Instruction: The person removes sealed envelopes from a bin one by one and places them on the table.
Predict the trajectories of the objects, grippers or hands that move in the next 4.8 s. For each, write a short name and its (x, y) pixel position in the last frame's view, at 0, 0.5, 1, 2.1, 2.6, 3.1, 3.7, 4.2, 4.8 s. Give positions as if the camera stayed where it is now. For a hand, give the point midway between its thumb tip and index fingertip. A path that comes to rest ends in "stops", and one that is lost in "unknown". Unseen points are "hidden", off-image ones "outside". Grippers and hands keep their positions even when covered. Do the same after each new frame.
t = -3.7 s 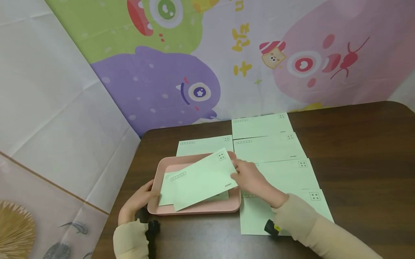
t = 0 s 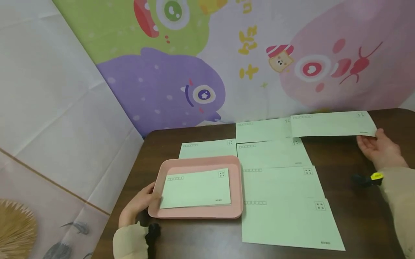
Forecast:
right hand: (370, 127) (371, 128) (367, 130) (343, 128) (340, 129) unknown

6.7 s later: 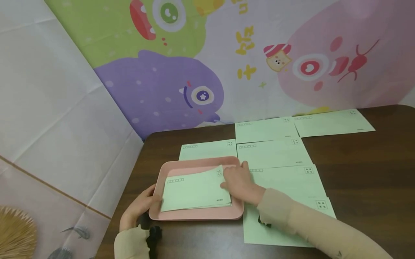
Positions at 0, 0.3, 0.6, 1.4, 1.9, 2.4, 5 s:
pale green envelope: (195, 189) (196, 190) (194, 189) (204, 183) (222, 170) (249, 165) (350, 145)
right hand: (222, 182) (222, 180) (222, 178) (232, 165) (254, 159) (279, 153) (388, 139)

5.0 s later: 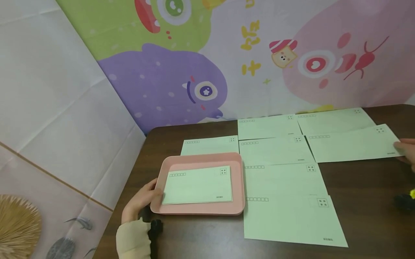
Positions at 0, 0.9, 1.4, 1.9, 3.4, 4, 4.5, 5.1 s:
right hand: (392, 139) (387, 146) (384, 147) (370, 139) (228, 166) (221, 177) (218, 181) (218, 182)

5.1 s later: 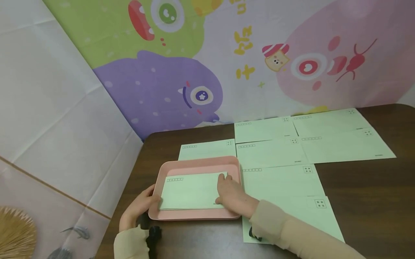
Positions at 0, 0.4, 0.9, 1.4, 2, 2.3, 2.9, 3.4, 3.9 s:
pale green envelope: (195, 191) (194, 191) (191, 191) (191, 192) (197, 188) (202, 185) (228, 185) (258, 176) (276, 170)
right hand: (216, 186) (216, 185) (215, 183) (214, 185) (220, 174) (230, 170) (258, 170) (286, 165) (306, 162)

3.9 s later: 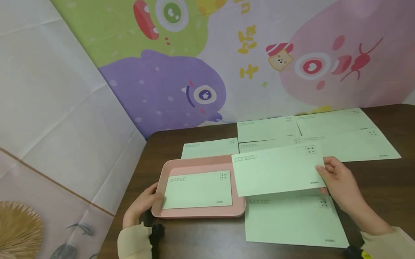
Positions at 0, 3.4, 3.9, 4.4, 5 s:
pale green envelope: (279, 170) (369, 181) stops

